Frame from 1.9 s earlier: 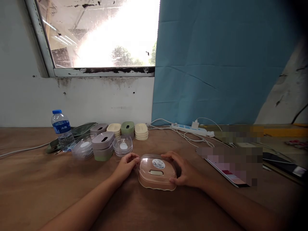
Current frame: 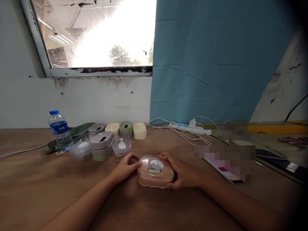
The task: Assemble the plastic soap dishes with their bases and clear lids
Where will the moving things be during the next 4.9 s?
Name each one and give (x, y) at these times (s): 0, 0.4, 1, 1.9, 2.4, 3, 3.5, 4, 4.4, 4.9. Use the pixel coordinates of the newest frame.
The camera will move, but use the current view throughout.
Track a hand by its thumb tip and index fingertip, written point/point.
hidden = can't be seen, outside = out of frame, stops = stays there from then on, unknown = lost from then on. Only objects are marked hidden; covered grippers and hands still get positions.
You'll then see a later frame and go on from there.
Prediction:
pink soap dish with cream base: (155, 175) (156, 172) (169, 137) (172, 133) stops
clear lid with round sticker: (155, 168) (156, 166) (169, 133) (172, 130) stops
cream soap dish base: (139, 126) (139, 126) (139, 126) (139, 126) (137, 126) (155, 170) (158, 175) (145, 180) (152, 176) (159, 182)
green slotted soap dish: (126, 126) (126, 126) (126, 126) (126, 126) (126, 126) (126, 126) (126, 126) (124, 126) (137, 118) (161, 168)
left hand: (142, 163)/(140, 160) (139, 160)/(139, 156) (137, 164)/(140, 163) (136, 169)/(141, 168) (136, 167)/(140, 166) (134, 168)/(141, 167) (145, 184)/(153, 175) (148, 189)/(155, 178) (145, 179)/(147, 170) (142, 173)/(143, 158)
right hand: (170, 188)/(160, 159) (171, 185)/(157, 162) (170, 141)/(168, 133) (153, 129)/(154, 126) (141, 131)/(141, 128) (176, 168)/(171, 170) (132, 129)/(131, 127) (123, 128)/(126, 126) (143, 129)/(139, 123) (180, 179)/(166, 172)

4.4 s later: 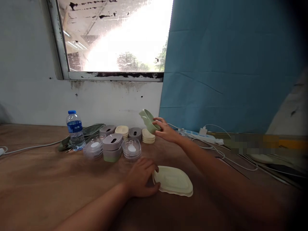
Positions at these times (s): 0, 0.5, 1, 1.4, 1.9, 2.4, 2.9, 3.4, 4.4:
cream soap dish base: (173, 180) (176, 188) (175, 188) (175, 188) (174, 189) (173, 189) (172, 189) stops
green slotted soap dish: (150, 122) (174, 174) (174, 175) (173, 174) (173, 175) (172, 176) (171, 177) stops
clear lid with round sticker: (132, 147) (132, 147) (132, 147) (132, 147) (132, 147) (132, 147) (132, 147) (134, 146) (151, 145)
left hand: (157, 183)/(159, 174) (154, 178)/(155, 163) (157, 184)/(161, 167) (156, 182)/(159, 169) (156, 184)/(158, 171) (156, 184)/(158, 172) (149, 169)/(154, 166) (133, 154)/(137, 151) (142, 159)/(143, 162)
right hand: (155, 133)/(151, 127) (194, 188)/(179, 179) (195, 187)/(179, 179) (193, 189)/(174, 169) (189, 199)/(170, 165) (188, 196)/(169, 164) (189, 201)/(169, 165) (189, 200)/(169, 166) (185, 196)/(169, 162)

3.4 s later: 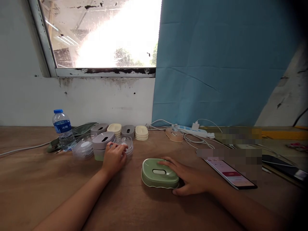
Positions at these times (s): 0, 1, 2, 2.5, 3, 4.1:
clear lid with round sticker: (125, 144) (140, 142) (156, 162) (158, 165) (159, 167) (158, 169)
left hand: (124, 152)/(128, 149) (130, 157)/(131, 160) (139, 155)/(134, 157) (143, 164)/(144, 158) (145, 170)/(149, 161) (144, 170)/(148, 162)
right hand: (177, 195)/(159, 162) (174, 192)/(159, 159) (170, 179)/(166, 156) (171, 182)/(162, 159) (174, 191)/(160, 160) (173, 193)/(159, 162)

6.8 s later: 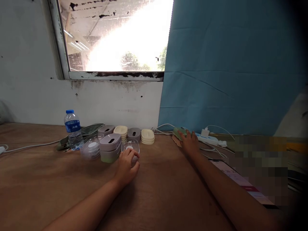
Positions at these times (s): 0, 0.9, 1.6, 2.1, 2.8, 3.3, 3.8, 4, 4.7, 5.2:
cream soap dish base: (148, 133) (147, 133) (162, 165) (164, 177) (164, 177) (164, 177) (165, 187) stops
gray slotted soap dish: (134, 133) (134, 133) (134, 133) (134, 133) (135, 128) (170, 161) (166, 173) stops
left hand: (136, 162)/(139, 159) (134, 160)/(136, 157) (130, 157)/(133, 154) (130, 157)/(132, 154) (130, 157)/(132, 153) (136, 162)/(138, 155) (145, 182)/(153, 167) (147, 182)/(153, 168) (133, 161)/(139, 154) (130, 156)/(135, 145)
right hand: (182, 140)/(179, 132) (148, 140)/(148, 137) (180, 173)/(175, 172) (143, 140)/(139, 139) (133, 130)/(134, 128) (177, 177)/(175, 166) (176, 189)/(169, 169) (177, 190)/(167, 164) (178, 192)/(169, 160) (178, 192)/(169, 161)

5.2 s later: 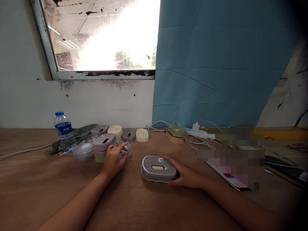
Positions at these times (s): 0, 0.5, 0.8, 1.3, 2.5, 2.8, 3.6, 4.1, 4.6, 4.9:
cream soap dish base: (158, 180) (159, 187) (159, 187) (160, 187) (159, 187) (159, 186) hidden hidden hidden hidden
gray slotted soap dish: (159, 169) (160, 174) (159, 176) (160, 175) (160, 175) (159, 174) (161, 136) stops
clear lid with round sticker: (124, 148) (145, 151) (157, 163) (160, 167) (160, 169) (160, 168) (161, 133) stops
cream soap dish base: (142, 133) (142, 133) (142, 133) (142, 133) (142, 133) (142, 133) (142, 133) (141, 133) (147, 132) (157, 175)
left hand: (124, 154)/(128, 144) (129, 149)/(125, 143) (137, 156)/(134, 149) (145, 169)/(145, 157) (145, 181)/(146, 161) (144, 181)/(146, 161) (138, 173)/(144, 166) (130, 161)/(135, 154) (125, 157)/(131, 150) (126, 157)/(129, 151)
right hand: (170, 184)/(161, 156) (173, 192)/(162, 155) (170, 181)/(168, 151) (172, 184)/(164, 161) (174, 188)/(161, 164) (173, 188)/(161, 163) (159, 142)/(162, 133) (138, 140)/(139, 137) (154, 139)/(153, 137) (177, 180)/(170, 182)

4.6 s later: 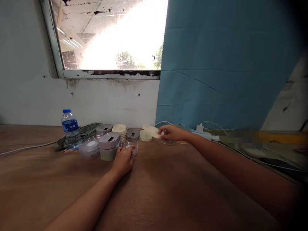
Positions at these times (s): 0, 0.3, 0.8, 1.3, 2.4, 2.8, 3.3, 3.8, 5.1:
cream soap dish base: (153, 132) (163, 174) (163, 173) (163, 173) (160, 181) (162, 182) (162, 182) (163, 181) (164, 184)
gray slotted soap dish: (133, 133) (133, 133) (133, 134) (135, 127) (162, 169) (164, 170) (164, 169) (165, 169) (167, 172)
clear lid with round sticker: (129, 147) (129, 147) (129, 147) (129, 147) (129, 147) (129, 147) (129, 147) (129, 147) (144, 141)
left hand: (130, 156)/(136, 149) (131, 156)/(134, 150) (132, 157)/(133, 151) (132, 157)/(133, 151) (147, 178)/(153, 169) (149, 174)/(155, 166) (152, 180)/(157, 169) (153, 179)/(158, 172) (134, 145)/(126, 147)
right hand: (160, 138)/(158, 136) (184, 179)/(177, 181) (135, 138)/(134, 136) (136, 135)/(135, 131) (177, 191)/(164, 162) (179, 193)/(165, 162) (176, 182)/(164, 164) (177, 185)/(164, 166) (180, 189)/(165, 159)

